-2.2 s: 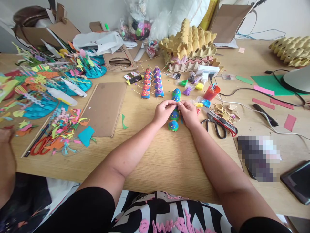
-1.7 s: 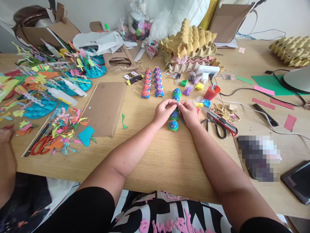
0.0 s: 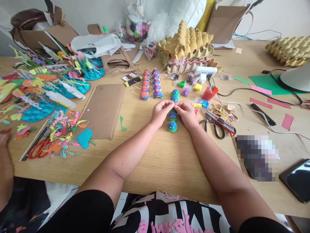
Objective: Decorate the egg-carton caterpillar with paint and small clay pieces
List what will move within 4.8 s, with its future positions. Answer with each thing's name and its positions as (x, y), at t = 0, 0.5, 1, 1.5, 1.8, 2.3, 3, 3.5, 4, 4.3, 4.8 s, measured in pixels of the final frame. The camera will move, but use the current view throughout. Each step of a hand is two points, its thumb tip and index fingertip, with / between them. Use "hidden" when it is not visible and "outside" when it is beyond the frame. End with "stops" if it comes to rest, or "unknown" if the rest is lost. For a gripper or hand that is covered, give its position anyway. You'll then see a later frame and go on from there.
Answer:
right hand: (173, 105)/(174, 106) (175, 103)/(176, 106) (173, 107)/(173, 103) (174, 104)/(174, 105) (175, 103)/(175, 106) (177, 101)/(177, 109) (177, 101)/(177, 109) (179, 100)/(177, 111) (176, 102)/(177, 110) stops

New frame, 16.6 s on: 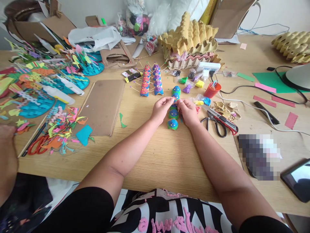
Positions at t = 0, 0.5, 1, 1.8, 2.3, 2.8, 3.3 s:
small white clay piece: (175, 98) (174, 98) (174, 99) (174, 101) (174, 107) (172, 120) (174, 121)
left hand: (176, 97)/(174, 99) (175, 97)/(175, 100) (175, 97)/(172, 99) (175, 99)/(172, 101) (175, 106)/(172, 108) (174, 119)/(171, 121) (174, 121)/(172, 123)
right hand: (178, 98)/(179, 107) (178, 99)/(177, 108) (179, 98)/(178, 108) (176, 100)/(179, 108) (175, 109)/(177, 114) (175, 122)/(177, 126) (173, 120)/(179, 126)

